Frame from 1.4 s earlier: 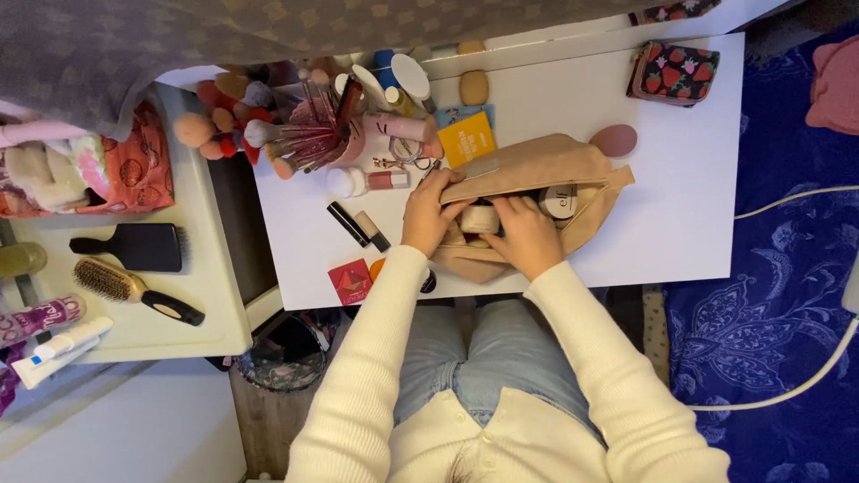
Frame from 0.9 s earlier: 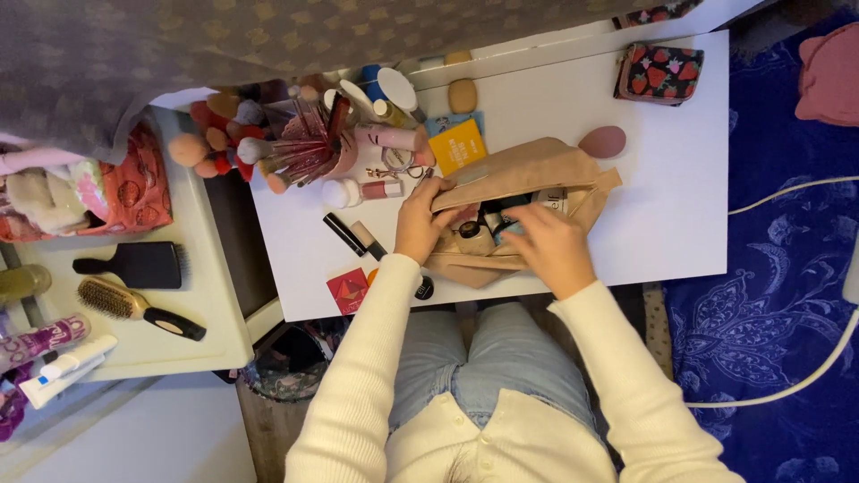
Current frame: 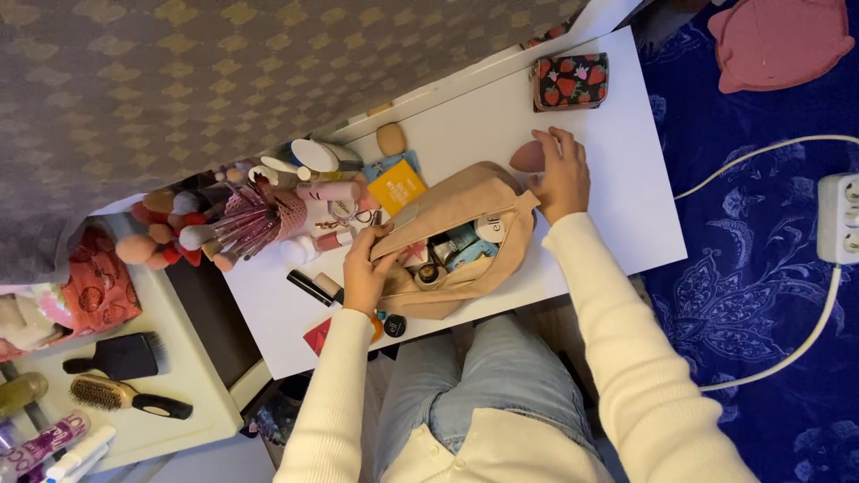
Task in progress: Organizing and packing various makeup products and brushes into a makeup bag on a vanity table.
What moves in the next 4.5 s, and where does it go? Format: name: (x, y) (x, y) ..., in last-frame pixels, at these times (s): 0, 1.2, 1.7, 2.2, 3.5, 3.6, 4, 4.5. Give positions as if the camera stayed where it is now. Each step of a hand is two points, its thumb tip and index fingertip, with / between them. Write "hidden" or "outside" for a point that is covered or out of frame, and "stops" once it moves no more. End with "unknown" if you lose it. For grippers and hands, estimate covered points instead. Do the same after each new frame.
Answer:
pink makeup sponge: (530, 157) (477, 244) (459, 247) hidden (454, 265) stops
red square compact: (319, 337) (319, 337) (319, 337) (319, 337) (310, 353) (319, 351) (382, 312) (450, 273)
left hand: (401, 251)/(388, 232) (397, 250)/(380, 233) (394, 260)/(383, 234) (339, 345)/(345, 339) (325, 382)/(277, 359) (325, 385)/(285, 355) (311, 357)/(323, 344) (405, 308)/(409, 296)
right hand: (537, 176)/(539, 136) (467, 260)/(491, 240) (447, 256)/(472, 239) (427, 282)/(435, 283) (272, 382)/(269, 345) (276, 375)/(274, 344) (368, 307)/(370, 295) (439, 276)/(441, 264)

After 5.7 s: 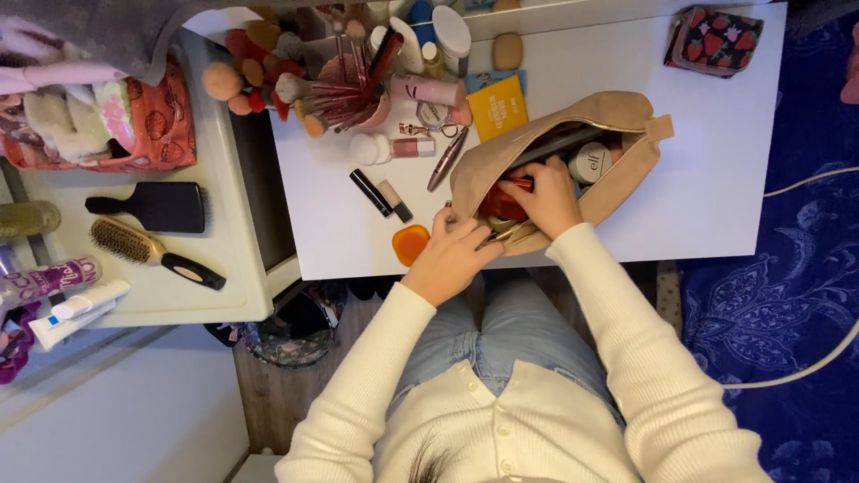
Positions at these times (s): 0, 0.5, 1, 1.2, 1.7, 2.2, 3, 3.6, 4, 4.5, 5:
red square compact: (507, 197) (493, 215) (497, 221) stops
orange compact: (411, 244) (411, 244) (411, 247) (411, 248) (419, 247) (411, 241) (563, 196) (523, 231) (513, 234) (503, 233) hidden
left hand: (482, 245)/(493, 248) (476, 243)/(490, 242) (417, 249)/(429, 231) (411, 265)/(397, 237) (415, 266)/(402, 232) (419, 262)/(382, 222) (509, 249)/(525, 229) (517, 266)/(515, 274) (514, 267)/(512, 275) (436, 263)/(437, 252) (449, 266)/(438, 246)
right hand: (502, 187)/(515, 179) (499, 195)/(511, 186) (507, 218)/(510, 220) (503, 232)/(502, 236) (411, 269)/(408, 276) (427, 241)/(430, 212) (563, 202)/(578, 172) (529, 239)/(519, 224) (521, 236)/(516, 222) (520, 219)/(514, 213) (460, 250)/(453, 247)

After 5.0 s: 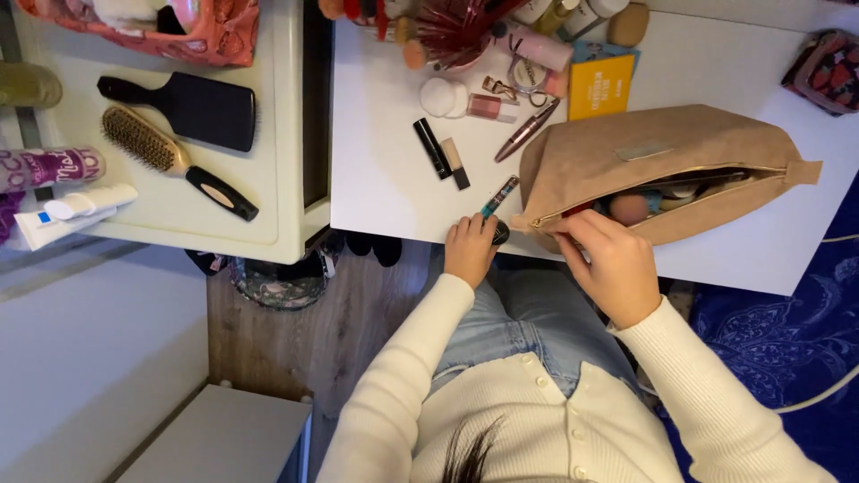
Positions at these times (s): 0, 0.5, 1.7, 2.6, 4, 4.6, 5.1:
tan makeup bag: (658, 176) (658, 176) (665, 169) (657, 168) (657, 168) (675, 178) (666, 180)
small round black jar: (498, 232) (510, 226) (659, 199) (670, 203) stops
black makeup tube: (431, 148) (431, 148) (431, 148) (431, 148) (466, 148) (698, 205) (674, 184)
left hand: (495, 242)/(492, 219) (518, 240)/(502, 211) (604, 214)/(620, 178) (559, 258)/(571, 247) (450, 254)/(460, 255) (600, 215)/(615, 202) (594, 183)/(625, 164)
right hand: (559, 234)/(554, 229) (532, 242)/(538, 207) (670, 201)/(667, 187) (543, 182)/(546, 183) (468, 141)/(451, 138) (685, 229)/(708, 195) (672, 193)/(675, 173)

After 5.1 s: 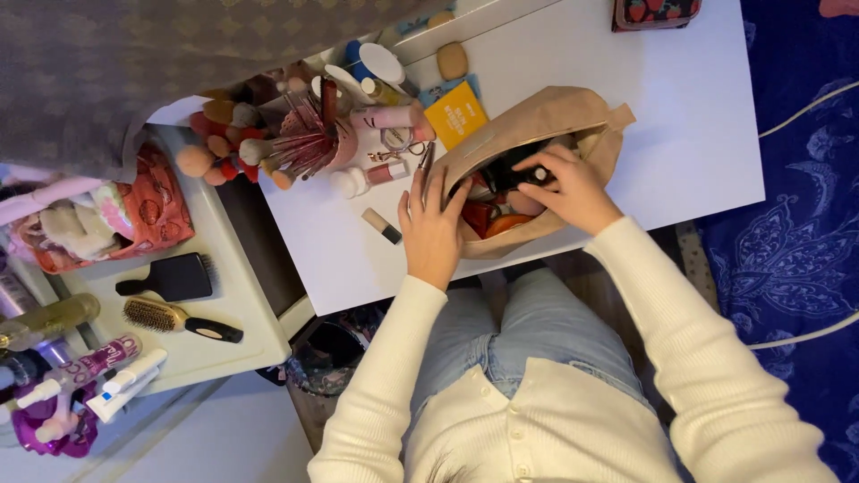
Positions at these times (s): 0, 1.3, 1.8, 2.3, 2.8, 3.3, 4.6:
beige concealer with black cap: (381, 225) (381, 225) (381, 225) (381, 220) (359, 245) (432, 226) hidden
left hand: (452, 207)/(467, 181) (447, 223)/(451, 198) (380, 288)/(389, 291) (359, 300)/(368, 303) (336, 277)/(329, 260) (414, 249)/(405, 235) (458, 235)/(473, 227)
right hand: (520, 185)/(518, 167) (426, 227)/(430, 223) (369, 266)/(364, 262) (390, 250)/(377, 233) (355, 256)/(353, 243) (440, 216)/(435, 193) (559, 155)/(561, 132)

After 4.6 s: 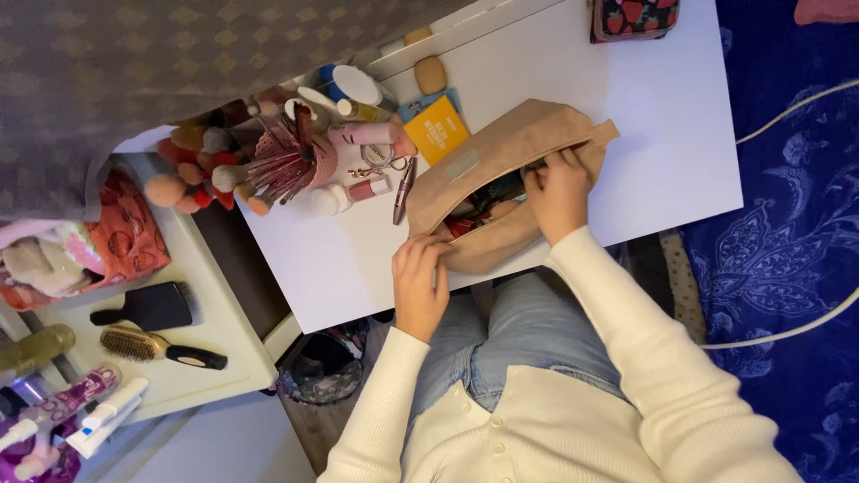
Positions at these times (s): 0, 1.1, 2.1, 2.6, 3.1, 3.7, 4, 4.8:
tan makeup bag: (503, 188) (465, 203) (497, 200) (505, 189) (506, 188) (511, 193) (494, 212) (435, 279)
slim teal makeup tube: hidden (399, 257) (501, 209) hidden hidden hidden hidden hidden
left hand: (439, 259)/(453, 253) (402, 271)/(391, 271) (440, 278)/(440, 256) (450, 280)/(457, 262) (424, 252)/(417, 266) (416, 265)/(413, 287) (411, 280)/(404, 302) (363, 305)/(357, 316)
right hand: (537, 173)/(538, 150) (402, 297)/(397, 298) (525, 201)/(525, 196) (468, 199)/(481, 201) (475, 201)/(477, 197) (482, 220)/(503, 223) (524, 267)/(539, 255) (474, 278)/(472, 267)

